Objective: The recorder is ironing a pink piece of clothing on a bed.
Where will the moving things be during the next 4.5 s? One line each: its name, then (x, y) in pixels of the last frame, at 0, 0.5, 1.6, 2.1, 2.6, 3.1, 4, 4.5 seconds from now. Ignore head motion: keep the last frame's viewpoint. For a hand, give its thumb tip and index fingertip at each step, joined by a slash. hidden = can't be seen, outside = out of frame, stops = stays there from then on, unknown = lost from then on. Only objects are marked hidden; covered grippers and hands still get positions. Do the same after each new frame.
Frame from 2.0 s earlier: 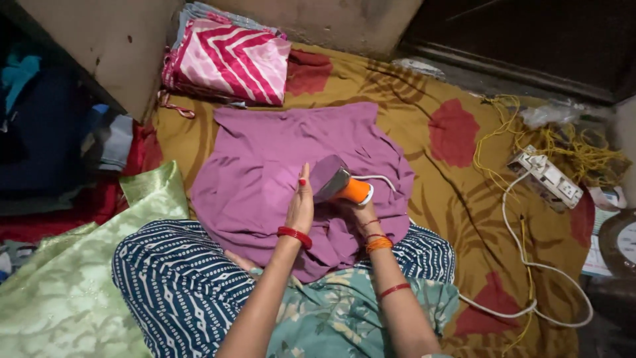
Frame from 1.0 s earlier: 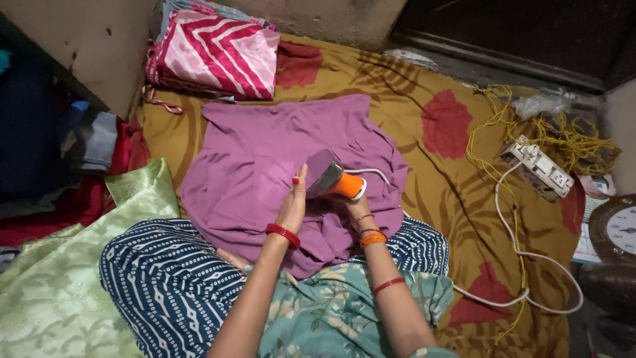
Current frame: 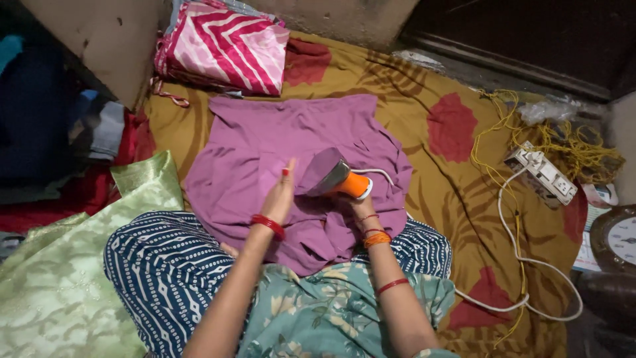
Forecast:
orange and white electric iron: (338, 178) (328, 170) (246, 141) (265, 182) (232, 161) (231, 187) (230, 189) (227, 172)
mauve pink garment: (296, 174) (296, 174) (290, 183) (285, 181) (285, 177) (282, 176) (279, 173) (279, 173)
left hand: (286, 171)/(291, 160) (198, 174)/(193, 165) (206, 188)/(212, 174) (200, 179)/(201, 168) (200, 184)/(196, 166) (197, 180)/(195, 163) (211, 179)/(201, 164) (214, 181)/(189, 160)
right hand: (338, 196)/(343, 181) (337, 182)/(336, 169) (241, 130)/(260, 125) (261, 178)/(274, 171) (227, 157)/(245, 150) (228, 188)/(241, 174) (222, 192)/(238, 179) (219, 169)/(239, 164)

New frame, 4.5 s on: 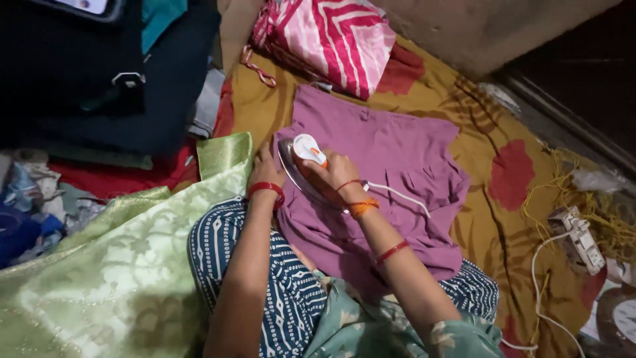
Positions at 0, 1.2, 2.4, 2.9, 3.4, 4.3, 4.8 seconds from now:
orange and white electric iron: (310, 167) (326, 197) (331, 187) (335, 198) (337, 180) (348, 191) (357, 217)
left hand: (284, 167)/(263, 138) (285, 176)/(270, 138) (285, 182)/(282, 161) (304, 209)/(301, 181) (300, 203)/(295, 182) (291, 189)/(291, 186) (312, 196)/(316, 186)
right hand: (306, 163)/(321, 160) (324, 198)/(337, 185) (329, 188)/(342, 181) (334, 197)/(348, 191) (336, 177)/(351, 174) (345, 188)/(361, 185) (359, 217)/(372, 213)

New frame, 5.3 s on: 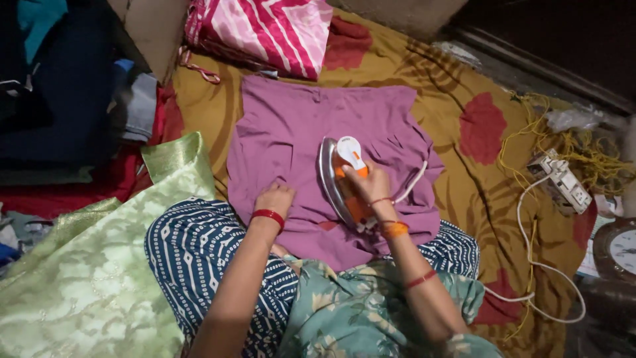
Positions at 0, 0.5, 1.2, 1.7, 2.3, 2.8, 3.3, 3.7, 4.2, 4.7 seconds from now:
orange and white electric iron: (346, 179) (329, 175) (334, 189) (341, 160) (343, 184) (347, 166) (348, 178) (350, 157) (354, 187) (354, 166)
left hand: (289, 202)/(291, 193) (293, 208)/(291, 184) (296, 207)/(297, 177) (294, 212)/(294, 178) (296, 210)/(295, 174) (293, 210)/(295, 174) (295, 211)/(296, 176) (294, 210)/(295, 177) (294, 209)/(295, 177) (288, 196)/(299, 182)
right hand: (344, 170)/(356, 168) (329, 164)/(342, 165) (336, 181)/(349, 182) (340, 147)/(353, 150) (344, 174)/(358, 177) (346, 154)/(359, 154) (349, 169)/(363, 172) (349, 146)/(362, 148) (354, 177)/(368, 177) (354, 158)/(366, 156)

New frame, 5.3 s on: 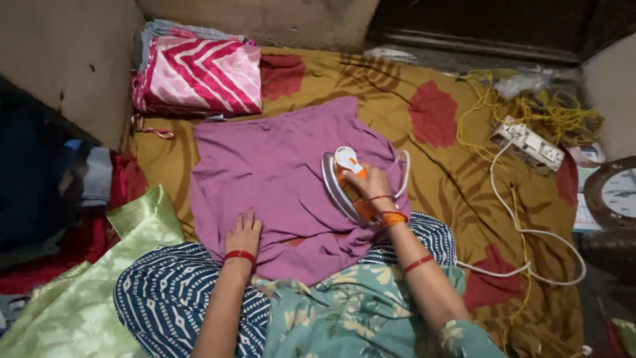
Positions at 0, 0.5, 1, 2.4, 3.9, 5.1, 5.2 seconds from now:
orange and white electric iron: (346, 182) (341, 175) (342, 189) (357, 162) (345, 168) (341, 189) (339, 195)
left hand: (254, 231)/(257, 224) (255, 237)/(257, 227) (288, 223)/(288, 205) (290, 240)/(271, 202) (289, 243)/(270, 203) stops
right hand: (344, 174)/(355, 170) (338, 165)/(350, 163) (339, 180)/(353, 178) (355, 150)/(369, 154) (344, 161)/(358, 159) (339, 184)/(351, 178) (340, 190)/(352, 184)

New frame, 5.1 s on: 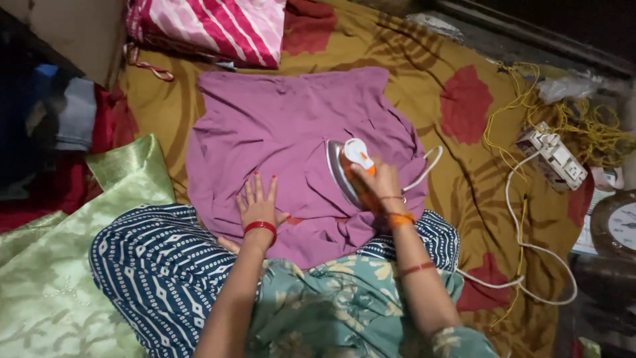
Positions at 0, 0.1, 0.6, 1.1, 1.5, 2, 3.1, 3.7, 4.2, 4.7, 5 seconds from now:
orange and white electric iron: (353, 171) (350, 177) (345, 163) (301, 175) (290, 175) (308, 180) (282, 115) (250, 125) (240, 126) (234, 114) (239, 115)
left hand: (289, 217)/(274, 176) (289, 218)/(273, 176) (282, 218)/(266, 177) (266, 210)/(246, 174) (262, 200)/(250, 180) (266, 211)/(266, 200) (214, 147)/(220, 133) (226, 143)/(221, 131) (218, 149)/(219, 135) (225, 139)/(216, 127) (222, 147)/(214, 131)
right hand: (353, 166)/(366, 161) (352, 172)/(366, 167) (340, 159)/(355, 149) (300, 170)/(315, 161) (282, 171)/(297, 159) (305, 167)/(319, 168) (283, 107)/(297, 95) (243, 121)/(262, 107) (235, 122)/(254, 112) (227, 109)/(248, 100) (228, 108)/(252, 99)

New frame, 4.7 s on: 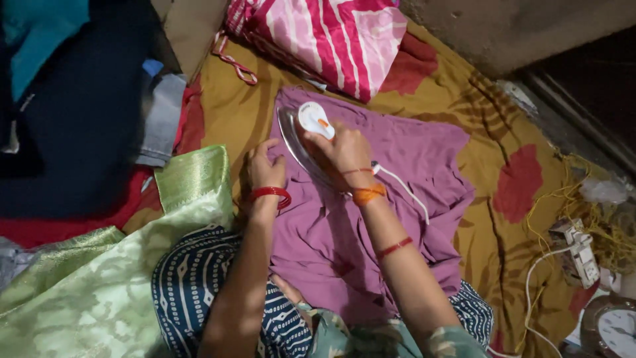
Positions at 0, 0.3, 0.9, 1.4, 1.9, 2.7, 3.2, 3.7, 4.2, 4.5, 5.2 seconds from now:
orange and white electric iron: (310, 140) (313, 141) (320, 146) (333, 157) (352, 160) (371, 187) (386, 164) (397, 180) (412, 179) (418, 191) (428, 170)
left hand: (282, 157)/(276, 141) (277, 165)/(272, 145) (292, 172)/(287, 148) (287, 173)/(287, 146) (299, 171)/(290, 143) (290, 175)/(285, 144) (294, 175)/(287, 147) (293, 170)/(286, 149) (289, 167)/(287, 149) stops
right hand: (306, 136)/(327, 128) (307, 134)/(330, 126) (316, 140)/(337, 136) (337, 155)/(345, 152) (357, 152)/(367, 153) (378, 177)/(388, 182) (393, 153)/(402, 158) (407, 169)/(416, 175) (422, 166)/(427, 170) (430, 179)/(437, 186) (436, 161)/(441, 164)

